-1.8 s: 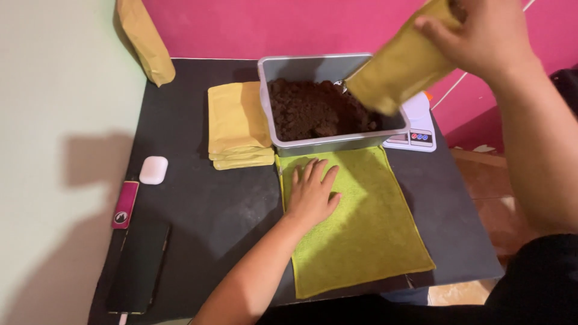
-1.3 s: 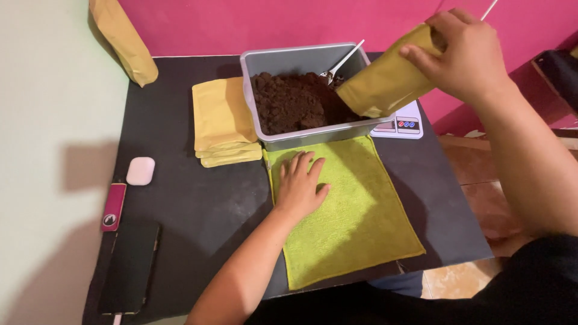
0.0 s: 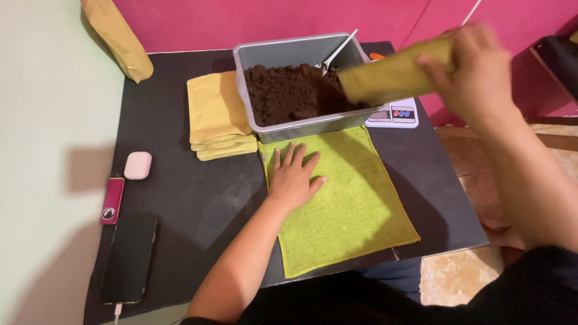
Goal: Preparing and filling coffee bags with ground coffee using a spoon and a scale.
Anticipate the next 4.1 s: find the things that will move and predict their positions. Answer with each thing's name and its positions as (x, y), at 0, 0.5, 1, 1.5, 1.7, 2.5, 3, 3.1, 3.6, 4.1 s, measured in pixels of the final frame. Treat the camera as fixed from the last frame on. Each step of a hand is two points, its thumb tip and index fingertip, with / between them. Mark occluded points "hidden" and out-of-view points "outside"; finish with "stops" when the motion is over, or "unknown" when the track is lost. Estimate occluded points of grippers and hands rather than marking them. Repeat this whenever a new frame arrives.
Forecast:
yellow kraft coffee pouch: (399, 74) (404, 69) (415, 63) (410, 77) (407, 84) (421, 62) (410, 83) (414, 75) (423, 73) (430, 69)
right hand: (423, 60)/(458, 59) (437, 57)/(462, 43) (452, 64)/(480, 43) (440, 76)/(466, 52) (441, 79)/(462, 54) (459, 66)/(484, 43) (439, 82)/(460, 62) (441, 80)/(469, 51) (455, 81)/(479, 57) (462, 79)/(491, 56)

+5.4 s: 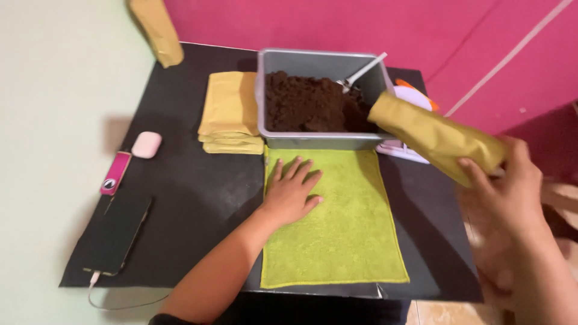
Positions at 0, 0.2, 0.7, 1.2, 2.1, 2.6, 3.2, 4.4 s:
yellow kraft coffee pouch: (436, 137) (460, 120) hidden hidden (351, 243) (249, 93) (224, 102) (224, 102)
left hand: (322, 198)/(322, 171) (324, 197)/(324, 170) (335, 216)/(331, 179) (337, 213)/(337, 176) (331, 215)/(347, 199) (243, 149)/(228, 120) (310, 236)/(312, 202) (332, 286)/(319, 228)
right hand: (465, 163)/(495, 143) (480, 157)/(488, 135) unknown

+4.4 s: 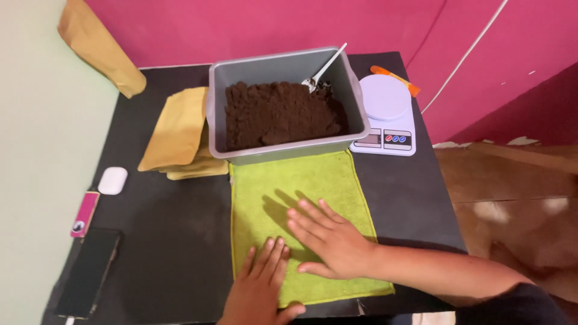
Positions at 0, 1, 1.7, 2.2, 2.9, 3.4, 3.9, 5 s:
left hand: (308, 308)/(288, 248) (312, 303)/(292, 247) (312, 319)/(291, 253) (309, 318)/(289, 254) (310, 318)/(293, 253) (285, 287)/(285, 233) (283, 201)/(270, 171) (273, 199)/(250, 171)
right hand: (297, 271)/(289, 223) (303, 278)/(287, 239) (293, 272)/(283, 231) (284, 275)/(270, 232) (292, 274)/(279, 236) (357, 169)/(372, 140) (355, 173)/(361, 163) (358, 144)/(361, 129)

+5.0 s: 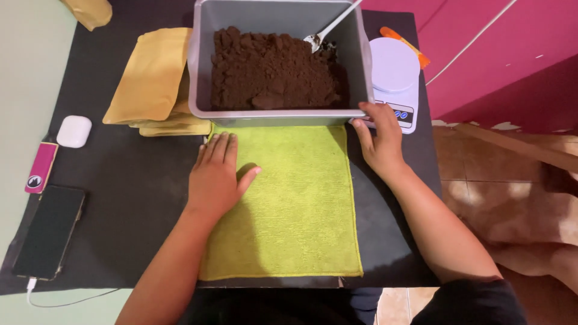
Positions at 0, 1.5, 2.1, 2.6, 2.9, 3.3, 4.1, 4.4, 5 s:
yellow kraft coffee pouch: (88, 12) (88, 12) outside (204, 198) (205, 186) (258, 224) (255, 240) (256, 236) (266, 237)
left hand: (258, 171)/(234, 138) outside outside (135, 169)/(132, 176) (117, 174)/(125, 186) outside/(264, 187) outside/(261, 182) outside/(265, 213) (233, 279)/(271, 236)
right hand: (355, 121)/(361, 105) (307, 210)/(299, 194) (306, 199)/(303, 192) (296, 229)/(299, 169) (275, 232)/(277, 234) (277, 220)/(274, 216) (304, 234)/(305, 218) (256, 256)/(238, 249) (277, 234)/(274, 234)

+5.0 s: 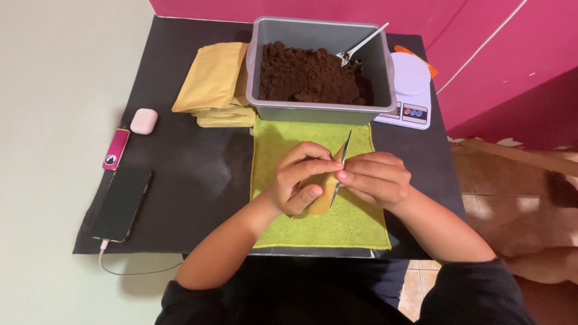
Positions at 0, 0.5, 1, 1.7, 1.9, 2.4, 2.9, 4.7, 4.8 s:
yellow kraft coffee pouch: (325, 183) (327, 185) (328, 193) (360, 224) (362, 241) (344, 190) (390, 102) outside outside
left hand: (317, 192)/(342, 165) (320, 196)/(345, 166) (307, 186)/(306, 180) (360, 262)/(367, 171) (349, 269)/(359, 213) (314, 179)/(357, 154) (386, 154)/(384, 98) (325, 160)/(326, 146) (325, 160)/(326, 147)
right hand: (337, 177)/(336, 175) (336, 178)/(336, 177) (357, 201)/(348, 193) (360, 270)/(366, 236) (376, 288)/(380, 270) (358, 132)/(316, 138) (436, 79)/(401, 70) outside unknown

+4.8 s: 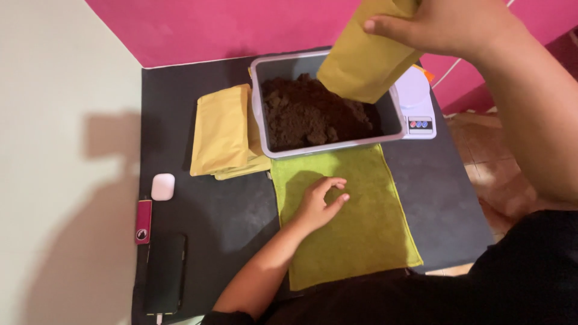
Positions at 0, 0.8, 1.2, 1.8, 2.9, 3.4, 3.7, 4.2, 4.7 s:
yellow kraft coffee pouch: (365, 51) (413, 85) (418, 77) (428, 81) (424, 171) (276, 97) (362, 79) (386, 48) (404, 58)
left hand: (347, 197)/(346, 184) (343, 194)/(343, 183) (350, 205)/(346, 186) (349, 204)/(345, 185) (412, 158)/(403, 107) (350, 165)/(357, 116) (346, 122)/(357, 93) (375, 131)/(362, 125) (347, 117)/(341, 124)

